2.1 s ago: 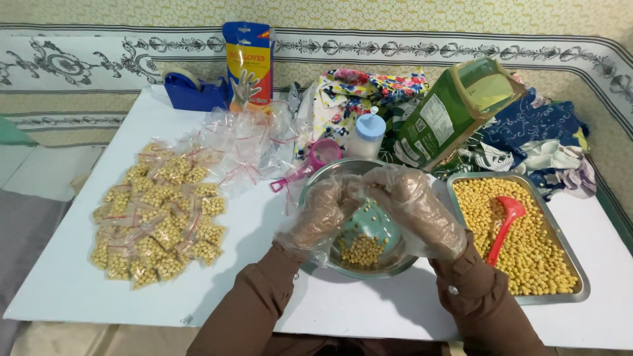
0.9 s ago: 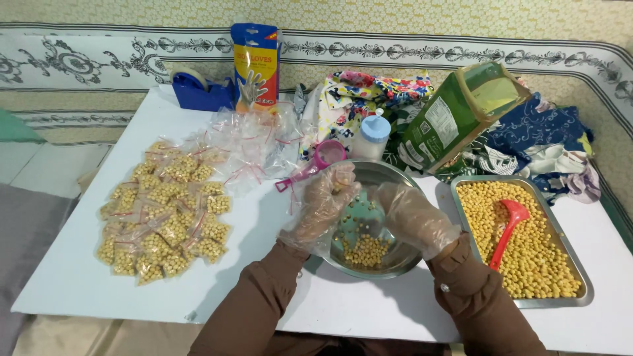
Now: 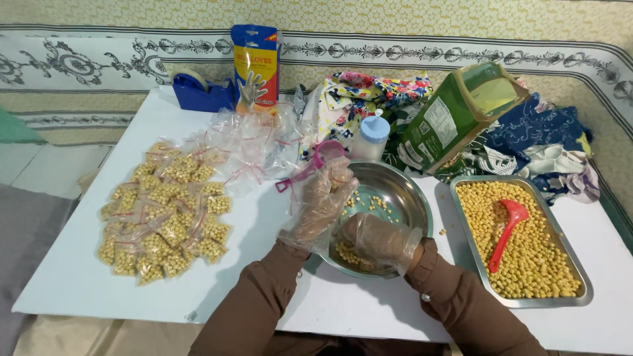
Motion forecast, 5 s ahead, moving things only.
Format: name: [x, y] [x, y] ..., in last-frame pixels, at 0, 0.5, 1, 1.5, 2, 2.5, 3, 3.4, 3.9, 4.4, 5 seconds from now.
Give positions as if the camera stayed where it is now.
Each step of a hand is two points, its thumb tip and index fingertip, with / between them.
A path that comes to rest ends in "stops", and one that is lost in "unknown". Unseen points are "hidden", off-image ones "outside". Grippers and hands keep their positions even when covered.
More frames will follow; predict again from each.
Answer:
small clear zip bag of soybeans: [337, 182] [346, 189] [353, 196] [352, 196] [337, 175] [329, 174] [333, 177] [340, 183] [352, 196] [354, 197] [357, 196]
left hand: [357, 182]/[348, 162] [365, 184]/[364, 173] [382, 197]/[367, 182] [375, 200]/[370, 189] [352, 173]/[344, 155] [348, 172]/[339, 151] [356, 175]/[344, 154] [364, 182]/[353, 159] [381, 204]/[375, 186] [379, 205]/[373, 186] [372, 206]/[372, 193]
right hand: [378, 207]/[384, 204] [370, 197]/[367, 188] [360, 195]/[355, 183] [367, 185]/[354, 175] [341, 225]/[345, 205] [350, 248]/[347, 234] [345, 242]/[347, 246] [365, 217]/[363, 218] [360, 195]/[356, 187] [373, 187]/[356, 182] [373, 182]/[362, 180]

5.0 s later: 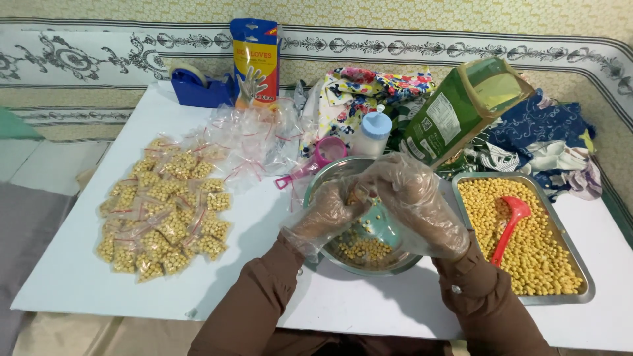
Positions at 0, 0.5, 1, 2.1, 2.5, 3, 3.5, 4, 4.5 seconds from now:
small clear zip bag of soybeans: [357, 195] [361, 192] [363, 197] [296, 225] [216, 217] [206, 216] hidden hidden hidden
left hand: [372, 205]/[372, 191] [375, 191]/[373, 179] [362, 183]/[361, 181] [293, 207]/[290, 203] [221, 203]/[223, 218] [214, 217]/[207, 215] [231, 187]/[235, 183] [226, 179]/[234, 187] [262, 182]/[262, 174]
right hand: [373, 180]/[362, 179] [370, 185]/[368, 181] [369, 186]/[368, 174] [299, 202]/[299, 199] [275, 199]/[242, 194] [234, 218]/[224, 216] [256, 179]/[244, 170] [246, 177]/[253, 183] [294, 171]/[290, 179]

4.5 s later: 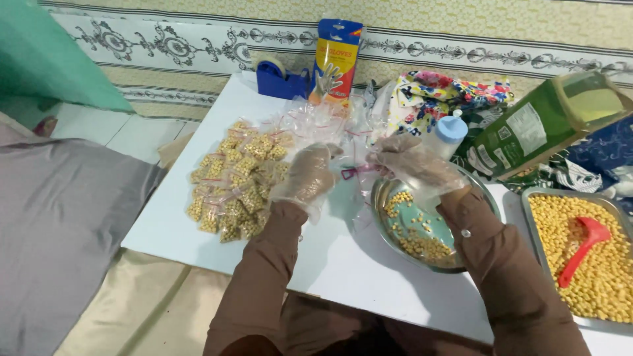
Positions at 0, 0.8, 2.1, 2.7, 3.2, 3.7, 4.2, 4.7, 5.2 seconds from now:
small clear zip bag with red seal: [362, 158] [418, 185] [428, 192] [428, 188] [423, 187] [428, 187] [425, 181] [419, 188] [416, 190]
left hand: [337, 165]/[336, 158] [426, 181]/[424, 176] [449, 208]/[442, 166] [448, 202]/[440, 175] [424, 197]/[424, 172] [426, 182]/[423, 171] [414, 173]/[413, 168] [429, 207]/[423, 173] [425, 213]/[422, 187]
right hand: [375, 157]/[368, 164] [435, 186]/[420, 191] [430, 192]/[427, 190] [433, 181]/[427, 182] [429, 188]/[425, 179] [442, 177]/[436, 171] [442, 174]/[441, 168] [422, 188]/[422, 183] [415, 196]/[422, 188]

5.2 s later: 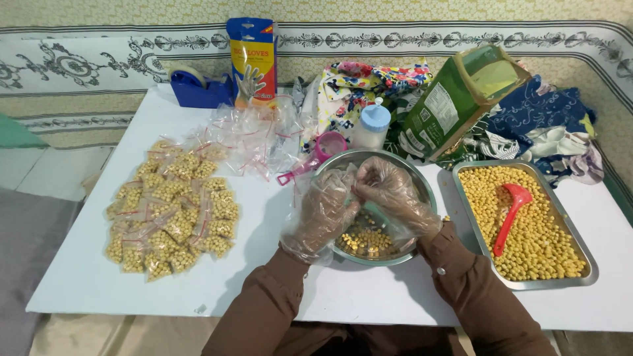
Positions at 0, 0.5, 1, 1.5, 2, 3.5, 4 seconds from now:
small clear zip bag with red seal: [349, 184] [350, 181] [350, 184] [350, 184] [348, 180] [343, 185] [361, 193]
left hand: [362, 206]/[354, 181] [373, 198]/[338, 174] [366, 200]/[356, 171] [372, 191]/[358, 174] [362, 179]/[352, 162] [350, 181]/[347, 166] [375, 206]/[373, 183]
right hand: [348, 191]/[353, 181] [356, 182]/[354, 178] [350, 188]/[352, 179] [356, 173]/[357, 169] [373, 205]/[379, 199] [349, 229]/[354, 219] [361, 185]/[359, 182]

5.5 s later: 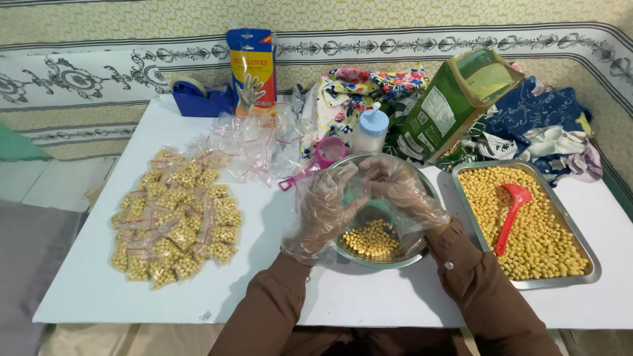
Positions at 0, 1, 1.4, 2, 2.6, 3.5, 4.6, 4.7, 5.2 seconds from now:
left hand: [369, 198]/[357, 170] [360, 188]/[351, 163] [348, 189]/[345, 164] [362, 191]/[354, 167] [365, 193]/[358, 168] [368, 196]/[346, 178] [361, 195]/[353, 171] [361, 195]/[352, 170] [356, 196]/[348, 168]
right hand: [363, 186]/[359, 167] [358, 188]/[354, 178] [371, 215]/[360, 216] [374, 230]/[384, 222] [360, 240]/[366, 233] [350, 192]/[344, 183] [370, 199]/[367, 194] [362, 222]/[360, 216] [347, 252]/[345, 234]

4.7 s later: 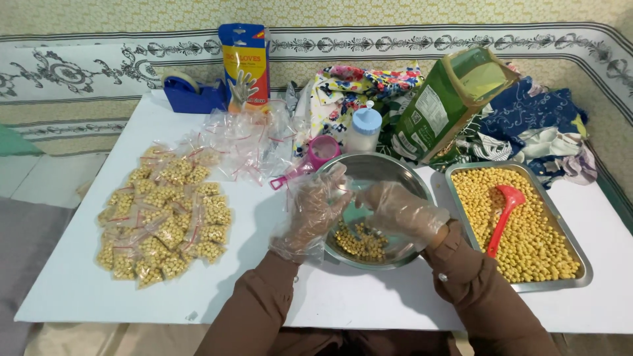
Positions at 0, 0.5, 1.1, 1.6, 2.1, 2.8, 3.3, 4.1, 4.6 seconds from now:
right hand: [357, 224]/[354, 217] [341, 254]/[339, 236] [350, 236]/[354, 234] [361, 186]/[357, 180] [347, 187]/[338, 178] [361, 182]/[353, 176] [349, 212]/[345, 212] [354, 238]/[360, 244] [360, 196]/[357, 191]

